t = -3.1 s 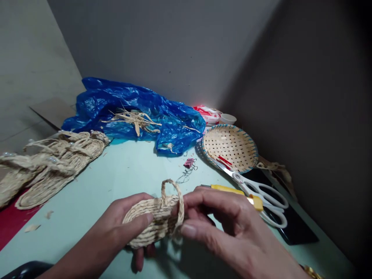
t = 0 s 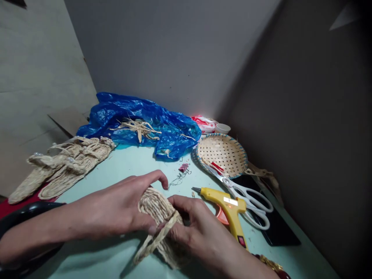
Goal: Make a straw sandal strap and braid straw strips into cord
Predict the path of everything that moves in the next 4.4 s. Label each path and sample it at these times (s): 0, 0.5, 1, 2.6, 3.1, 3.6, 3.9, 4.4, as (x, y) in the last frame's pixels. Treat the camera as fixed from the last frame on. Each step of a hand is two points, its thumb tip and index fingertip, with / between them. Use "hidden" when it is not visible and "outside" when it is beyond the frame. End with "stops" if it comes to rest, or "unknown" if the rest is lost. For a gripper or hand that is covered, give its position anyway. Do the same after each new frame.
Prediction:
woven straw sandal with braided strap: (163, 227) (169, 213) (175, 207) (172, 206) (172, 204) (170, 210) (166, 214) (166, 213)
left hand: (161, 223)/(168, 192) (162, 193)/(156, 169) (145, 190)/(144, 189) unknown
right hand: (154, 227)/(157, 227) (157, 209)/(155, 205) (168, 196)/(169, 197) (164, 209)/(164, 202) (165, 205)/(162, 201) (164, 204)/(168, 190) (161, 205)/(161, 191) (163, 208)/(162, 194)

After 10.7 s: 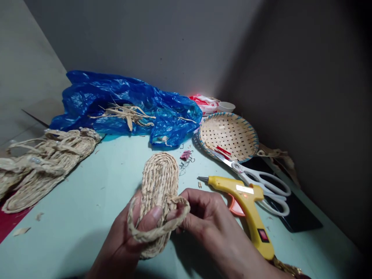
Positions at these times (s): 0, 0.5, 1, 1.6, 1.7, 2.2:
woven straw sandal with braided strap: (158, 203) (160, 208) (160, 208) (150, 198) (150, 197) (157, 210)
left hand: (169, 226)/(164, 200) (165, 205)/(164, 190) (161, 203)/(158, 184) (158, 196)/(162, 175) (155, 191)/(159, 172) (164, 202)/(168, 190)
right hand: (158, 217)/(177, 221) (159, 217)/(175, 225) (159, 218)/(173, 226) (166, 214)/(164, 222) (175, 201)/(176, 209) (228, 158)/(217, 167)

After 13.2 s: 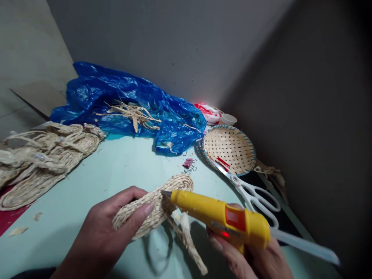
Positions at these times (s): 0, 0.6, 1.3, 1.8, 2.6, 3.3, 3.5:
woven straw sandal with braided strap: (153, 206) (149, 198) (153, 207) (154, 213) (153, 235) (153, 249) (153, 248)
yellow hot glue gun: hidden (238, 189) (242, 205) (243, 208) stops
left hand: (153, 201)/(151, 208) (144, 188)/(143, 195) (151, 200)/(146, 209) (154, 206)/(150, 217) (160, 222)/(160, 242) (162, 233)/(155, 254) (161, 230)/(159, 251)

